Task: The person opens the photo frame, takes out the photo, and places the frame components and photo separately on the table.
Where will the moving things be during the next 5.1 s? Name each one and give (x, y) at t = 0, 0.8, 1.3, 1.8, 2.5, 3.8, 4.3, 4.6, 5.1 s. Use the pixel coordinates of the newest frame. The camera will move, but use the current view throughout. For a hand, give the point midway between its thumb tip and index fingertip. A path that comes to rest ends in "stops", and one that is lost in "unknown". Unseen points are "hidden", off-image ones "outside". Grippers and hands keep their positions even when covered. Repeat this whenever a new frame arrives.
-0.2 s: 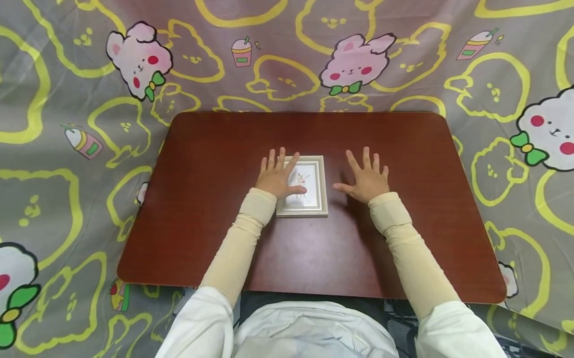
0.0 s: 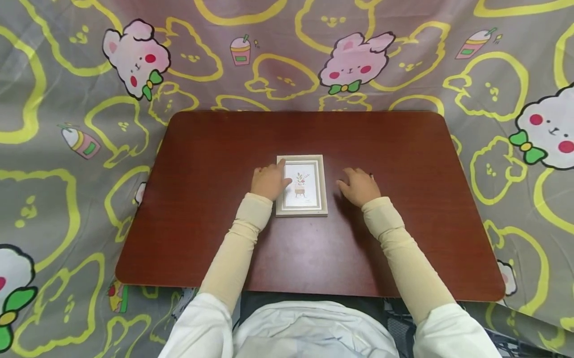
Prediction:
small white photo frame: (301, 185) (300, 185) (301, 183) (300, 182) (300, 180) (311, 164) (320, 159) (323, 158) (324, 159)
left hand: (289, 170) (279, 184) (291, 180) (322, 181) (325, 183) (325, 170) (332, 169) (333, 168) (327, 168)
right hand: (340, 175) (323, 186) (324, 180) (325, 177) (325, 174) (314, 180) (318, 183) stops

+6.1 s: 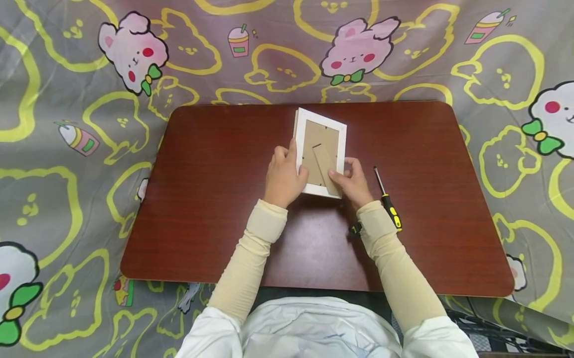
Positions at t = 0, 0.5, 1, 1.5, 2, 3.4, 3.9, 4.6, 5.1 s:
small white photo frame: (319, 154) (318, 157) (316, 160) (313, 170) (313, 175) (318, 176) (318, 176) (317, 177) (315, 179)
black and yellow screwdriver: (387, 201) (387, 201) (387, 201) (387, 201) (387, 201) (387, 201) (387, 201) (387, 201) (383, 187)
left hand: (297, 150) (293, 155) (291, 160) (291, 173) (291, 178) (298, 181) stops
right hand: (335, 167) (338, 166) (337, 167) (334, 175) (333, 179) (334, 174) unknown

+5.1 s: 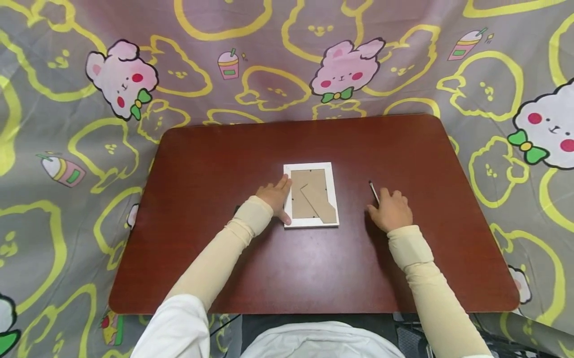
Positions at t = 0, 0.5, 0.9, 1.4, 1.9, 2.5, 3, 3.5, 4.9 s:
black and yellow screwdriver: (378, 200) (384, 215) (376, 204) (341, 206) (333, 209) (330, 207) (330, 209) (330, 208) (328, 204)
right hand: (375, 202) (387, 227) (384, 216) (354, 214) (343, 212) (340, 211) (342, 211) (342, 210) (338, 204)

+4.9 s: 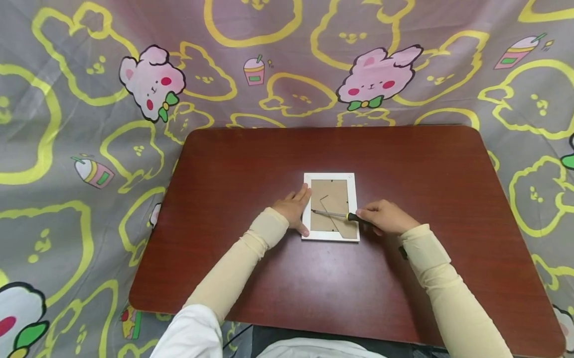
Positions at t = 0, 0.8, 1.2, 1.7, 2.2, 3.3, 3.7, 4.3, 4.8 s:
black and yellow screwdriver: (350, 217) (349, 218) (349, 220) (348, 218) (339, 213) (323, 210) (347, 199) (347, 195) (349, 192)
right hand: (360, 219) (361, 223) (359, 225) (357, 224) (348, 217) (331, 214) (354, 198) (351, 172) (352, 167)

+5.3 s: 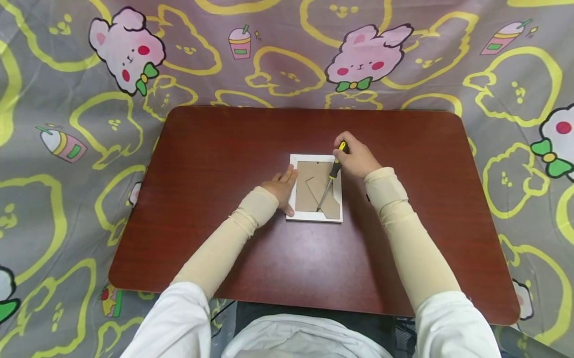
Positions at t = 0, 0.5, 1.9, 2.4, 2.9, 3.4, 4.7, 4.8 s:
black and yellow screwdriver: (334, 173) (331, 173) (327, 187) (327, 196) (334, 181) (324, 191) (317, 182) (318, 179)
right hand: (336, 149) (332, 146) (318, 179) (319, 189) (333, 178) (320, 198) (312, 189) (313, 186)

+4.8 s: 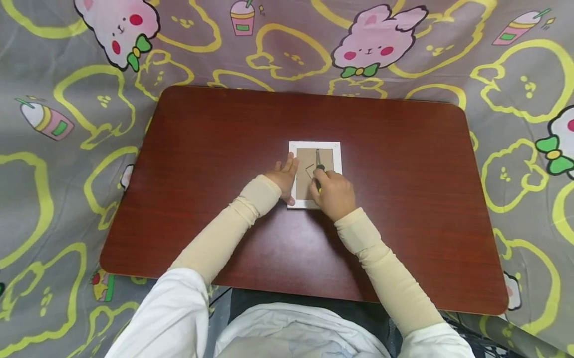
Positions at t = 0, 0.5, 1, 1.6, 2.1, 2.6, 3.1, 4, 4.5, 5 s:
black and yellow screwdriver: (321, 169) (327, 157) (333, 132) (332, 129) (343, 153) (338, 155) (305, 165) (304, 165) (305, 166) (296, 159)
right hand: (316, 177) (322, 155) (331, 132) (332, 121) (342, 139) (333, 136) (289, 159) (268, 159) (265, 162) (283, 162)

